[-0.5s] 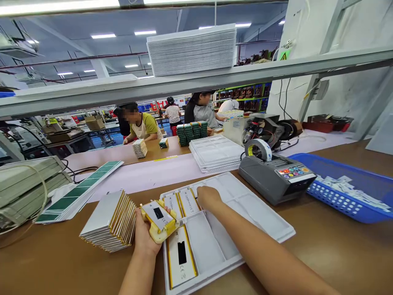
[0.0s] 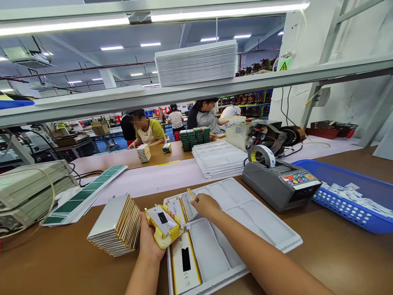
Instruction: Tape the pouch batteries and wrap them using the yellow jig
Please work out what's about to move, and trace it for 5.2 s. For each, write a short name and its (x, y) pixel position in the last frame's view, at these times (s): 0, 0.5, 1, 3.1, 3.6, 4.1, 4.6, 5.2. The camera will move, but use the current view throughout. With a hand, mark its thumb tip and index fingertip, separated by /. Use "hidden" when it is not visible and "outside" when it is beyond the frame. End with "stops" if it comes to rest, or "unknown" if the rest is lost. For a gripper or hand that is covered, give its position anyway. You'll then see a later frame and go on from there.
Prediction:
yellow plastic jig: (163, 227) (171, 235) (168, 235) hidden (162, 213) (162, 223) (160, 227) (163, 223)
pouch battery with black tape patch: (161, 219) (166, 227) hidden hidden hidden hidden hidden hidden
silver pouch battery with yellow edges: (189, 206) (175, 206) (164, 222) hidden hidden hidden hidden hidden
pouch battery with black tape patch: (185, 261) (185, 261) (185, 261) (185, 261) (185, 261) (185, 261) (183, 266) (195, 211)
thin black pick tool: hidden hidden (187, 204) (187, 217) (188, 221) (190, 233) (193, 248) hidden
right hand: (193, 203)/(196, 206) (181, 205)/(181, 209) (187, 204)/(189, 206) (189, 211)/(189, 215) (191, 215)/(190, 218) (204, 244)/(197, 244) (187, 238)/(192, 245) (196, 203)/(194, 208)

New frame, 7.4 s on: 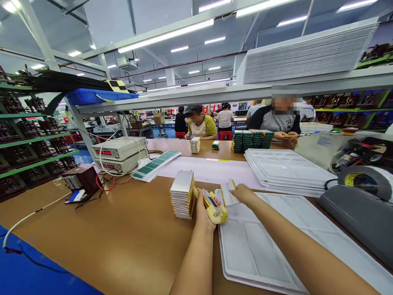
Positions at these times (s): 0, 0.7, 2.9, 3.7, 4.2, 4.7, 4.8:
yellow plastic jig: (214, 207) (217, 205) (166, 173) (228, 211) (223, 216) stops
silver pouch battery with yellow edges: (227, 201) (219, 198) hidden hidden hidden hidden hidden
stack of silver pouch batteries: (183, 194) (183, 194) (183, 194) (183, 194) (185, 184) (191, 175) (197, 168)
thin black pick tool: (246, 208) (278, 224) (290, 238) (291, 225) (286, 233) (281, 229) (280, 229)
left hand: (200, 189)/(212, 194) (203, 190)/(218, 185) (203, 166)/(187, 161) (262, 217)/(250, 205) (192, 211)/(176, 202) (200, 193)/(186, 188) (205, 186)/(192, 180)

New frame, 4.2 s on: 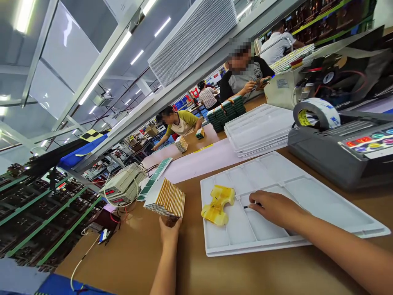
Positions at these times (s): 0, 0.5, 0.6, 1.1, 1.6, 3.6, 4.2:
yellow plastic jig: (218, 205) (218, 205) (218, 205) (218, 205) (218, 205) (174, 200) (175, 203)
stack of silver pouch batteries: (166, 199) (172, 186) (176, 177) (195, 148) (199, 143) stops
white compartment tray: (273, 205) (273, 205) (273, 205) (273, 205) (273, 205) (250, 104) (260, 116)
thin black pick tool: (249, 206) (247, 203) (246, 203) (245, 199) (245, 197) (233, 116) (251, 121)
left hand: (180, 218)/(167, 216) (185, 198)/(173, 199) (188, 189)/(178, 188) (205, 158)/(194, 159) (211, 163)/(205, 162) (164, 199)/(166, 193) (168, 197)/(169, 191)
right hand: (253, 203)/(254, 207) (255, 209)/(251, 207) (255, 209)/(250, 206) (256, 200)/(249, 200) (256, 201)/(248, 197) (238, 119)/(241, 115) (254, 126)/(257, 123)

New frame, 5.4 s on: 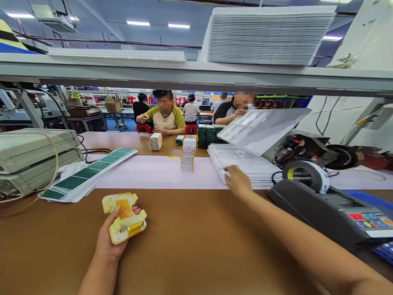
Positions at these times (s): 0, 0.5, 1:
yellow plastic jig: (125, 216) (166, 217) (211, 218)
thin black pick tool: hidden (267, 233) (278, 217)
right hand: (227, 175)/(225, 170) (278, 237)/(266, 235) (290, 224)/(277, 221)

